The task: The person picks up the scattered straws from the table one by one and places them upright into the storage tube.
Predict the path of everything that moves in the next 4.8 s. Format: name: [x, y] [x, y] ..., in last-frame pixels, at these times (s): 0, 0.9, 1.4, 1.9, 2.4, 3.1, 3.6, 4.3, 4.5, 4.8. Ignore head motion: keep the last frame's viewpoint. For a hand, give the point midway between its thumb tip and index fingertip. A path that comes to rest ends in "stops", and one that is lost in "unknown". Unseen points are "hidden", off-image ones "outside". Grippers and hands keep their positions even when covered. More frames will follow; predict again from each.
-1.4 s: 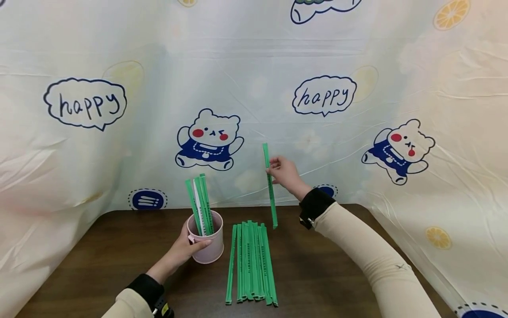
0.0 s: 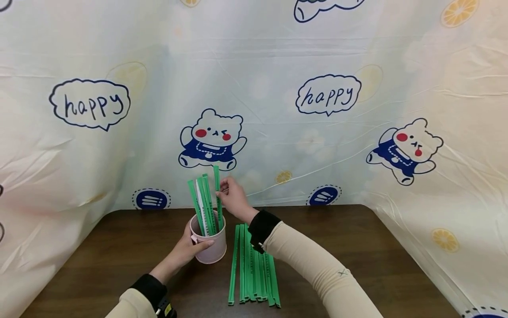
green paper-wrapped straw: hidden hidden [272, 264] [272, 264] [272, 264] [281, 264] [284, 246] [273, 175] [264, 165] [244, 164]
right hand: [210, 190] [213, 196] [242, 193] [264, 237] [264, 239] [265, 237] [271, 217] [264, 150] [258, 141] [238, 140]

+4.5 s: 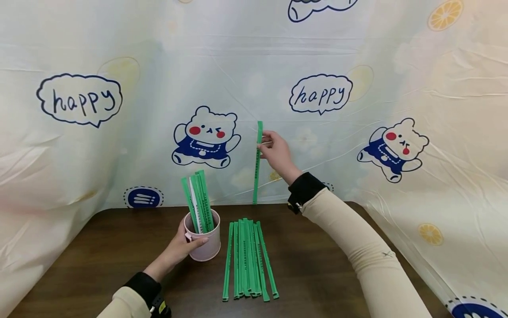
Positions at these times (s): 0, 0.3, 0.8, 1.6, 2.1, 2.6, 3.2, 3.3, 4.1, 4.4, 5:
green paper-wrapped straw: [258, 163] [238, 162] [220, 176] [211, 202] stops
green paper-wrapped straw: [267, 260] [267, 260] [267, 260] [267, 260] [267, 260] [267, 260] [266, 259] [265, 259] [272, 244] [263, 209] [230, 164]
right hand: [252, 139] [232, 138] [213, 152] [202, 185] [203, 190] [237, 203] [251, 229] [252, 229] [256, 213] [251, 179] [224, 138]

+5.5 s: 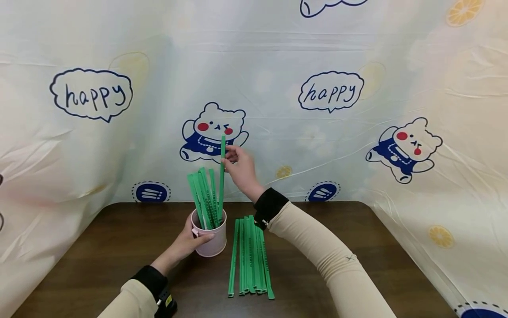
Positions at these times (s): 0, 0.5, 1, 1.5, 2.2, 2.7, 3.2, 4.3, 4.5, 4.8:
green paper-wrapped straw: [222, 178] [218, 199] [212, 199] hidden hidden hidden hidden hidden hidden hidden
green paper-wrapped straw: [265, 260] [265, 260] [265, 260] [265, 260] [266, 259] [272, 256] hidden [224, 178] [222, 188] [219, 197]
right hand: [215, 154] [210, 182] [214, 186] [245, 196] [255, 231] [256, 230] unknown

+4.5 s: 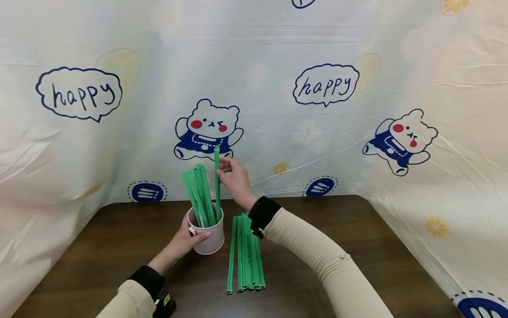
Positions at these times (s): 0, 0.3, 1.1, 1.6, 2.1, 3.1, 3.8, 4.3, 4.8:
green paper-wrapped straw: [217, 186] [215, 196] [209, 198] hidden hidden hidden hidden hidden hidden
green paper-wrapped straw: hidden hidden hidden [259, 251] [259, 250] [274, 239] [251, 174] [216, 173] [214, 195]
right hand: [210, 165] [207, 178] [207, 188] [231, 187] [249, 220] [259, 215] [242, 150] [208, 150] [206, 178]

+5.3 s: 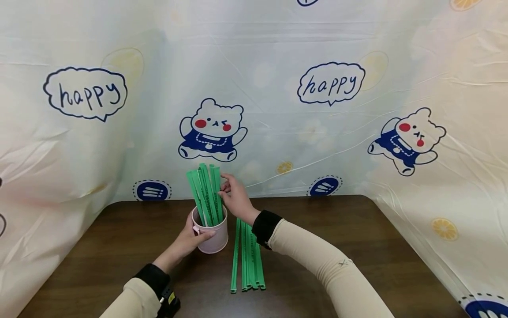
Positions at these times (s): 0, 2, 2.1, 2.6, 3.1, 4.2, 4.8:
green paper-wrapped straw: [259, 252] hidden [272, 232] [253, 170] [222, 166] [218, 196] hidden

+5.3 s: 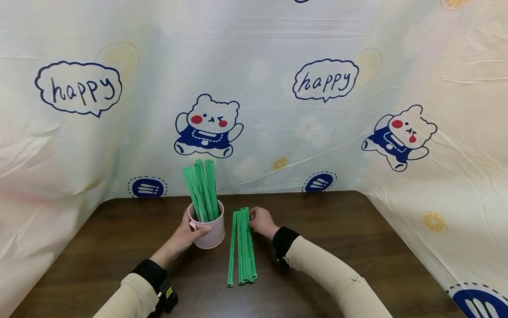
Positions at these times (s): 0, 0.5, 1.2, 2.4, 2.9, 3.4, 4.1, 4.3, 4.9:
green paper-wrapped straw: [252, 244] [255, 243] [259, 190] [206, 202] [203, 197] hidden hidden hidden hidden
green paper-wrapped straw: hidden hidden [247, 247] [247, 247] [247, 247] [247, 247] [249, 247] [251, 246] [260, 230]
right hand: [242, 218] [242, 221] [248, 168] [195, 188] [197, 191] [228, 194] [238, 221] [239, 227] [247, 210]

